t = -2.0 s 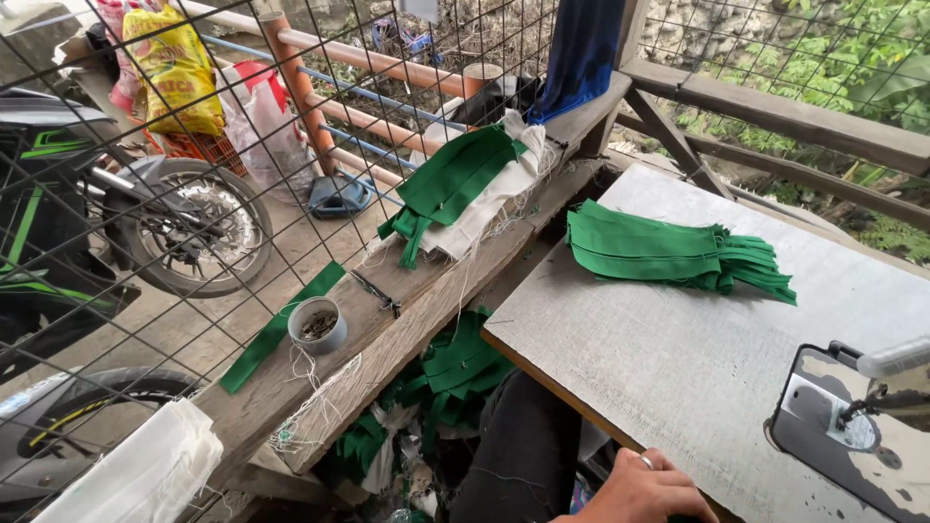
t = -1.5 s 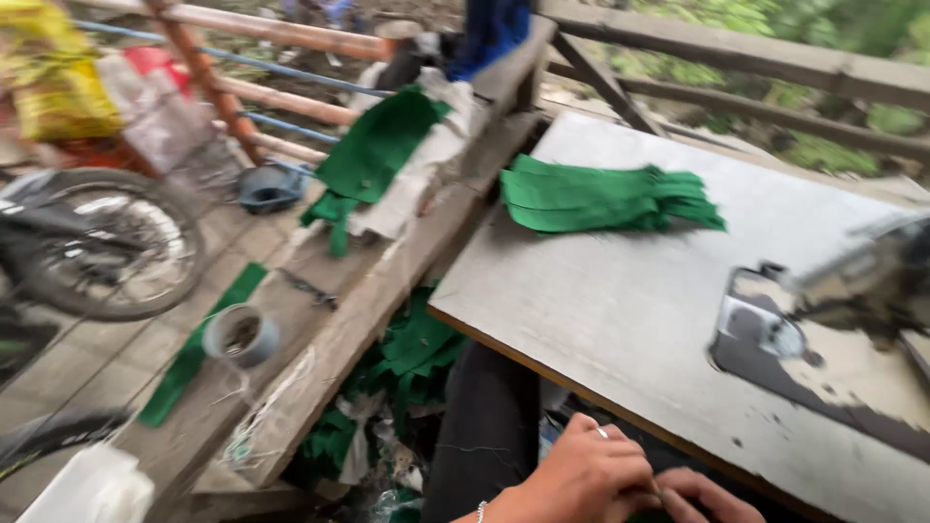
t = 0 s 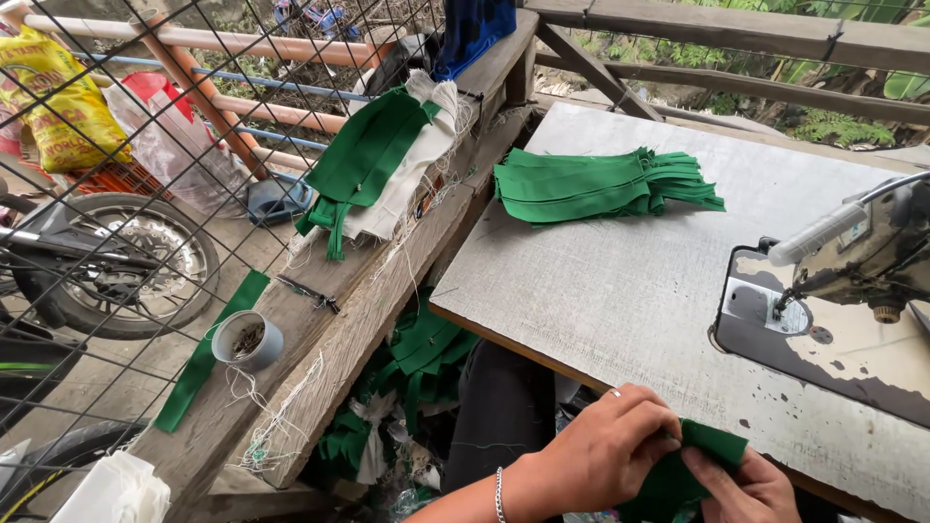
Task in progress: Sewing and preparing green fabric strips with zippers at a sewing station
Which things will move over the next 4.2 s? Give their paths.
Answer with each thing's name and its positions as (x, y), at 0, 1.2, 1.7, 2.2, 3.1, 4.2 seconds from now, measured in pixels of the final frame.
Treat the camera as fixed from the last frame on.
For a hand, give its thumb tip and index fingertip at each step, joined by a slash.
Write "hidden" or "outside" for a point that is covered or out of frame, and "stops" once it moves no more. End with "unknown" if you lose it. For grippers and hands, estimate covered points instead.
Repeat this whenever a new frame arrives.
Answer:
green fabric strip with zipper: (683, 474) (683, 476) (667, 477) (679, 483) (676, 471) (673, 453)
left hand: (672, 440)/(673, 435) (654, 454)/(649, 458) (663, 450)/(648, 436) (663, 451)/(668, 444) (685, 452)/(683, 441) (667, 425)/(665, 422)
right hand: (691, 453)/(688, 429) (685, 458)/(678, 454) (678, 469)/(674, 451) (682, 459)/(681, 453) (695, 450)/(689, 447) (679, 431)/(675, 423)

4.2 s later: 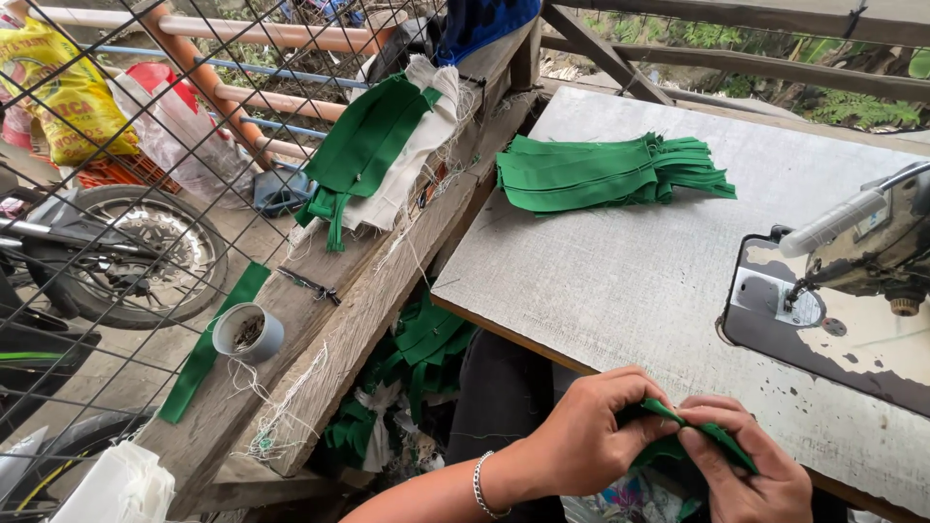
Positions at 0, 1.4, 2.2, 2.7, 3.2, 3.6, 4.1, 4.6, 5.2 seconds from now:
green fabric strip with zipper: (680, 450) (634, 471) (636, 485) (578, 312) (623, 335) (625, 337) (627, 341) stops
left hand: (673, 423)/(671, 419) (574, 369)/(550, 308) (633, 444)/(628, 444) (660, 352)/(658, 343) (716, 377)/(703, 360) (706, 358)/(715, 356) (726, 376)/(717, 362) (714, 376)/(741, 347) (721, 371)/(733, 374)
right hand: (686, 427)/(682, 420) (693, 446)/(699, 455) (648, 458)/(645, 451) (665, 373)/(666, 367) (708, 389)/(713, 373) (708, 395)/(717, 378) (715, 407)/(714, 389) (707, 412)/(709, 387) (715, 416)/(717, 391)

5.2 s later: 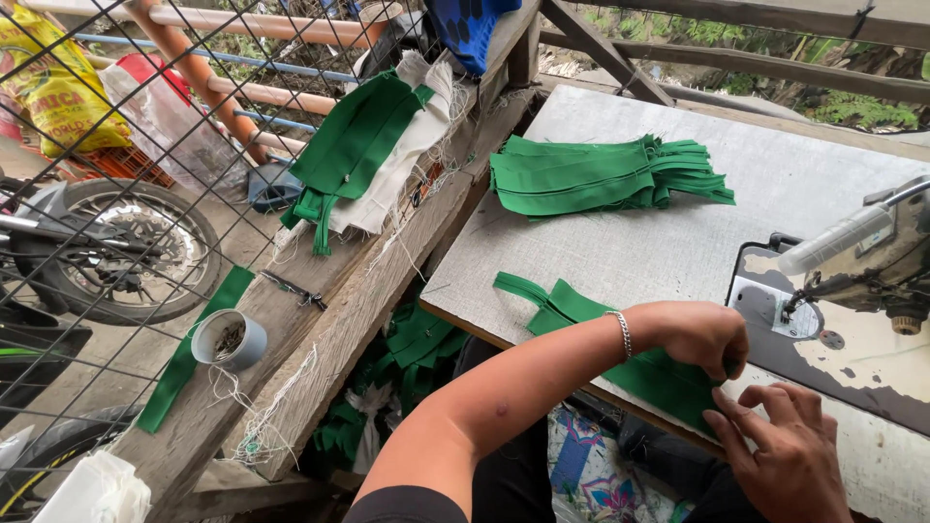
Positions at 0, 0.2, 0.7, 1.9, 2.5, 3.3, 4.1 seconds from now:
green fabric strip with zipper: (622, 349) (625, 350) (622, 352) (622, 342) (624, 337) (627, 332) (618, 325)
left hand: (719, 375)/(732, 379) (726, 376)/(733, 375) (718, 372)/(735, 361) (737, 378)/(715, 365) (738, 371)/(725, 362) (738, 362)/(727, 357) (704, 388)/(720, 385)
right hand: (712, 422)/(715, 396) (715, 421)/(716, 398) (773, 398)/(778, 390) (712, 417)/(721, 391) (714, 417)/(720, 389) (722, 410)/(729, 393) (711, 415)/(713, 391)

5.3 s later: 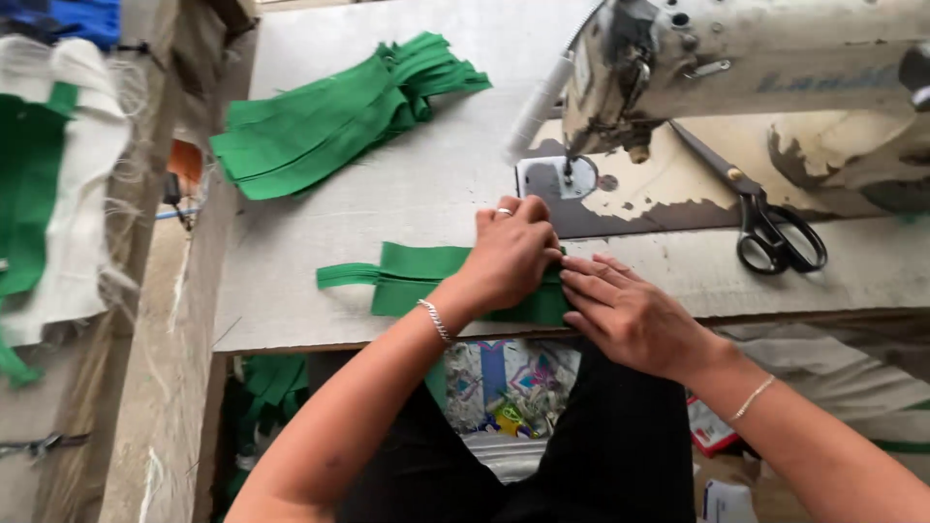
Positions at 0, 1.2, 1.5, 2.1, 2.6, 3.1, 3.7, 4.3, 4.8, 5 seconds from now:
green fabric strip with zipper: (458, 283) (471, 270) (477, 266) (485, 267) (470, 261) (468, 199) (469, 196) (468, 193) (477, 184) (476, 186)
left hand: (559, 258)/(552, 252) (570, 245)/(574, 225) (568, 218)/(573, 190) (455, 153)/(460, 116) (557, 286)/(566, 251) (547, 222)/(564, 191) (549, 215)/(562, 188) (554, 216)/(564, 191) (554, 212)/(559, 180) (553, 216)/(563, 182)
right hand: (561, 315)/(562, 291) (576, 296)/(578, 282) (578, 293)/(576, 273) (586, 299)/(578, 272) (576, 284)/(570, 261) (573, 223)/(568, 203) (580, 222)/(578, 200) (580, 218)/(572, 199) (827, 197)/(882, 158) unknown

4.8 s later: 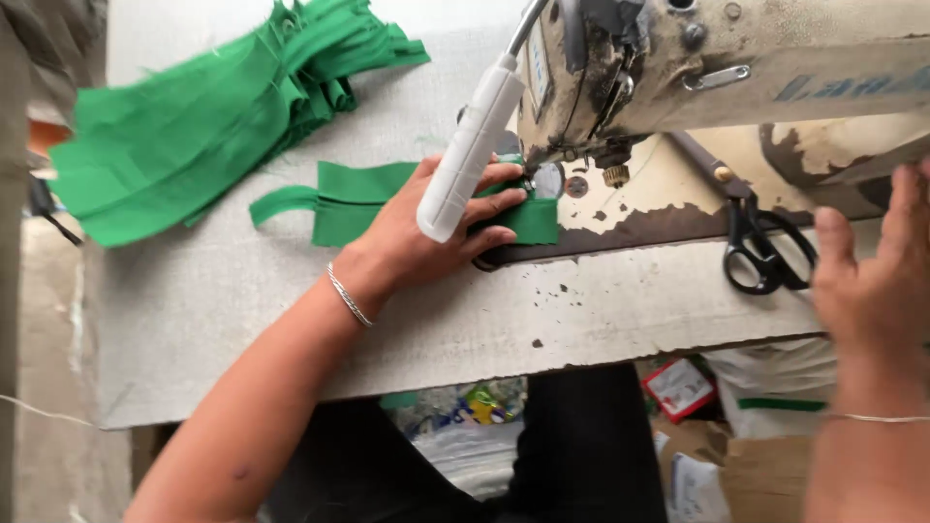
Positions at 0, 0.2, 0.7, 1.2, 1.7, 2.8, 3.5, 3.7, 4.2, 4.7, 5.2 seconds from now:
green fabric strip with zipper: (414, 203) (414, 204) (412, 199) (410, 226) (410, 226) (399, 228) (396, 227) stops
left hand: (510, 236)/(515, 194) (510, 238)/(521, 194) (507, 229)/(517, 188) (512, 264)/(517, 217) (523, 264)/(524, 223) (503, 213)/(517, 197) (528, 219)/(513, 201) (529, 216)/(519, 203) (520, 214)/(523, 206) (517, 219)/(521, 214) (505, 223)/(510, 199)

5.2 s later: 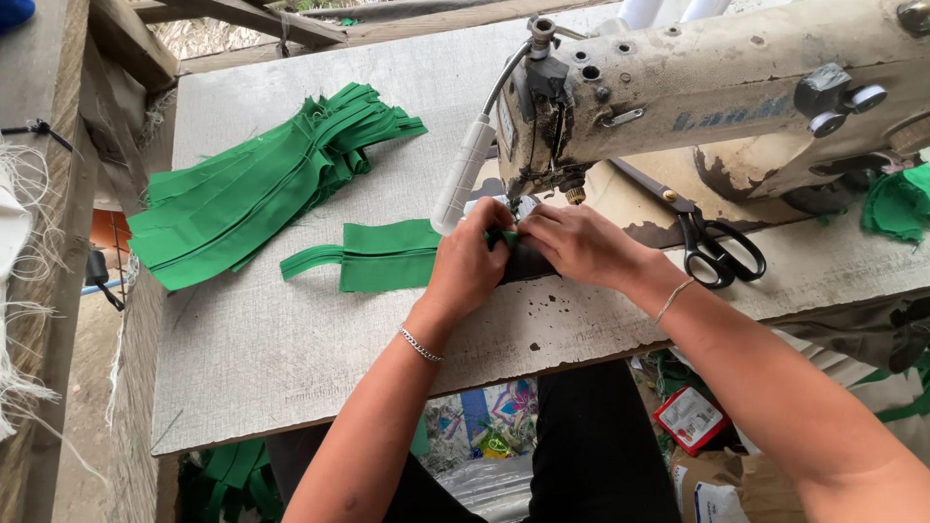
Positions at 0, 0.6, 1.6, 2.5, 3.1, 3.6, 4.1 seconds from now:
left hand: (508, 243)/(510, 224) (516, 246)/(519, 236) (519, 274)/(523, 261) (543, 300)/(528, 257) (526, 268)/(523, 235) (515, 247)/(514, 233) (523, 238)/(516, 242)
right hand: (524, 238)/(520, 231) (530, 238)/(534, 238) (549, 268)/(523, 253) (555, 258)/(530, 258) (538, 247)/(526, 245) (531, 231)/(537, 240) (529, 245)/(537, 248)

